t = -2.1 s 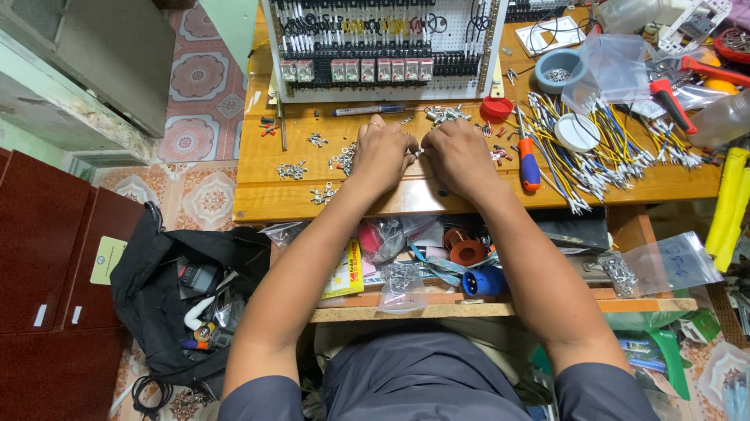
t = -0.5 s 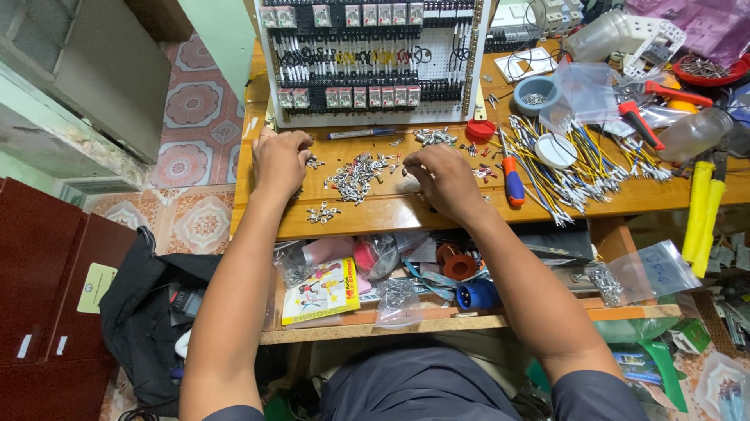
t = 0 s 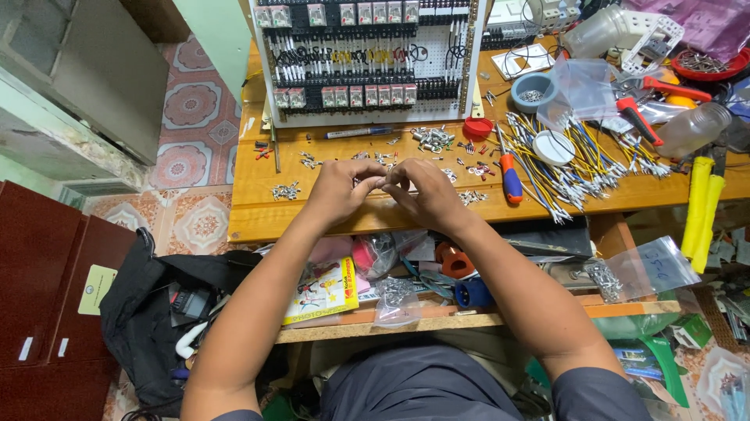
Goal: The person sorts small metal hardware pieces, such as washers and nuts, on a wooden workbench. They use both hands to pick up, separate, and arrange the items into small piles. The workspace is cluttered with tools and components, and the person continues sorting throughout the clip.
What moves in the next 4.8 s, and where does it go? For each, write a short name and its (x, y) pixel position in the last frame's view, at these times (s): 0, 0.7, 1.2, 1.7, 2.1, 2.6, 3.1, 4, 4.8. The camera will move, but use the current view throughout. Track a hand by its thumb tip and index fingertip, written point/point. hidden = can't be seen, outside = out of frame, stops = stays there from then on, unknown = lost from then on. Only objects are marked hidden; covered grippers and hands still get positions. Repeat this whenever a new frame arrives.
small metal hardware piece: (387, 179) (418, 145) (420, 145) (421, 146) hidden hidden hidden hidden hidden
left hand: (382, 179)/(390, 171) (268, 178)/(275, 175) (273, 187)/(278, 186) (274, 189)/(280, 188) (270, 186)/(275, 181) (267, 184)/(270, 179) (261, 182)/(259, 178) (254, 184)/(252, 176) (297, 181)/(296, 173)
right hand: (386, 185)/(393, 182) (419, 149)/(421, 138) (425, 146)/(427, 139) (426, 148)/(427, 142) (423, 159)/(423, 147) (407, 177)/(409, 168) (410, 179)/(411, 172) (391, 168)/(385, 159) (399, 175)/(397, 170)

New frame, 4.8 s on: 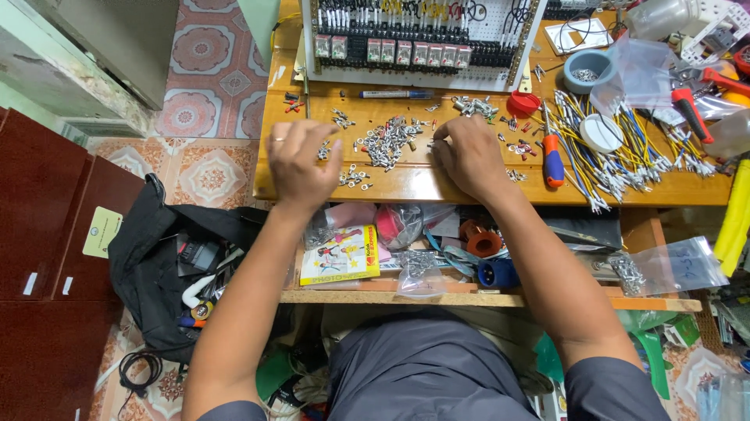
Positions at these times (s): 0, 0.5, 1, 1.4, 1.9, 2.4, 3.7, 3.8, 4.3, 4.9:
small metal screw with washer: hidden (439, 143) (446, 135) (445, 136) (483, 108) hidden hidden hidden hidden hidden
left hand: (337, 138)/(338, 129) (431, 149)/(428, 143) (437, 135)/(437, 131) (438, 137)/(444, 126) (398, 120)/(402, 104) (295, 144)/(299, 136) (300, 140)/(296, 136) (299, 140)/(296, 135) (295, 137)/(292, 133) (289, 135)/(286, 131)
right hand: (440, 144)/(439, 138) (451, 146)/(448, 140) (458, 139)/(455, 128) (448, 143)/(450, 131) (485, 112)/(483, 100) (442, 135)/(444, 128) (741, 158)/outside (737, 156)/(748, 160) (504, 141)/(501, 119) (428, 121)/(427, 116)

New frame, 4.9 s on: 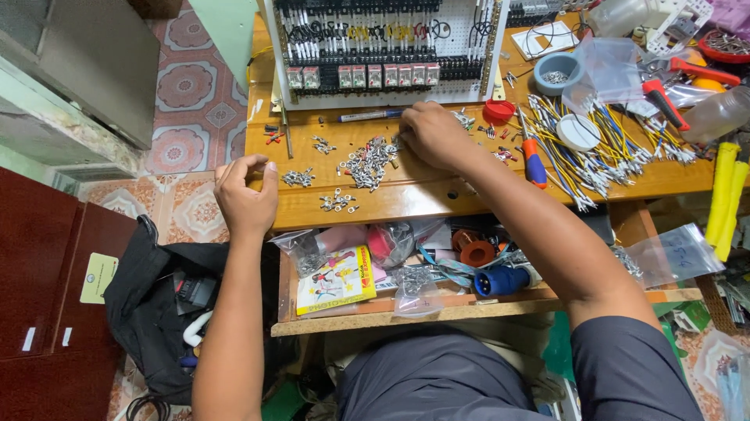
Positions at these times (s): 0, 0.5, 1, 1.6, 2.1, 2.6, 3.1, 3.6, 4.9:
small metal screw: hidden (404, 131) (386, 158) (428, 114) hidden hidden hidden hidden hidden
small metal fastener: hidden hidden hidden hidden hidden (393, 122) (378, 145) (378, 147) hidden
left hand: (270, 166)/(267, 162) (272, 166)/(269, 162) (349, 184)/(345, 166) (348, 157)/(349, 154) (321, 153)/(324, 145) (391, 150)/(384, 136) (375, 150)/(378, 144) (376, 153)/(377, 147) (283, 178)/(278, 168)
right hand: (407, 136)/(405, 131) (412, 135)/(406, 128) (394, 166)/(388, 156) (432, 118)/(424, 114) (400, 146)/(391, 143) (399, 145)/(400, 136) (384, 149)/(385, 141) (382, 153)/(382, 145) (402, 147)/(399, 141)

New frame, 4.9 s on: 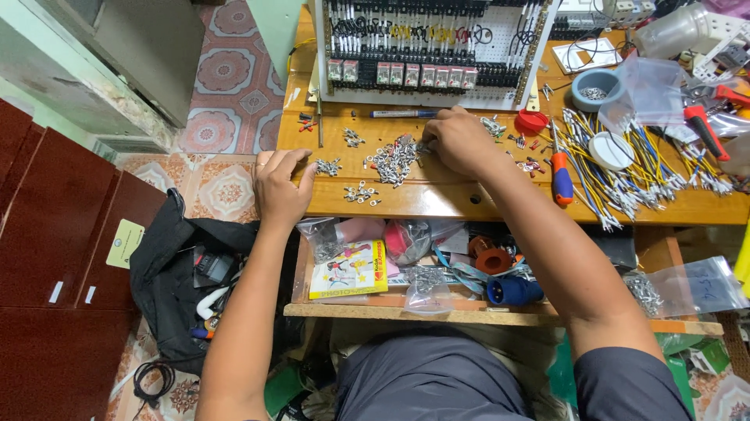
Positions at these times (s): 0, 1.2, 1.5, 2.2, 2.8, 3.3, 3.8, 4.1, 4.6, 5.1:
small metal ring terminal: hidden hidden hidden hidden hidden hidden (437, 140) (479, 146) (502, 162) (508, 159)
left hand: (314, 162)/(310, 152) (311, 163)/(307, 159) (311, 163)/(309, 159) (317, 160)/(315, 150) (417, 147)/(422, 144) (427, 150)/(426, 144) (431, 148)/(428, 143) (479, 146)/(483, 137) (492, 156)/(510, 141) (495, 155)/(509, 137)
right hand: (432, 145)/(429, 139) (491, 146)/(486, 141) (501, 163)/(493, 158) (529, 142)/(530, 130) (539, 149)/(538, 140) (545, 151)/(541, 142) (543, 153)/(540, 145) (527, 158)/(523, 149) (514, 161)/(510, 156) (516, 163)/(512, 157)

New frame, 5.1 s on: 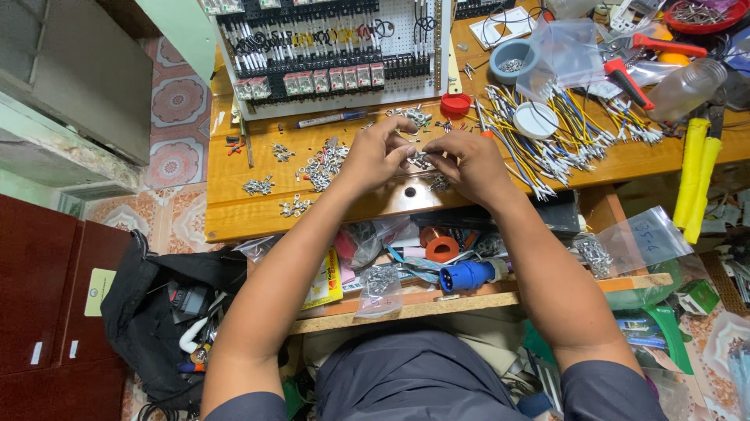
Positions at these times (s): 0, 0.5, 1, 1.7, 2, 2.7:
small metal ring terminal: (422, 152) (436, 141) hidden hidden hidden hidden
small silver screw: hidden hidden hidden (354, 154) (351, 153) (350, 132)
left hand: (409, 150)/(417, 131) (389, 133)/(393, 124) (350, 151)/(352, 146) (356, 155)/(356, 153) (351, 150)/(354, 150) (345, 131)/(355, 118)
right hand: (430, 154)/(425, 150) (442, 143)/(437, 137) (440, 145)/(435, 140) (437, 148)/(431, 142) stops

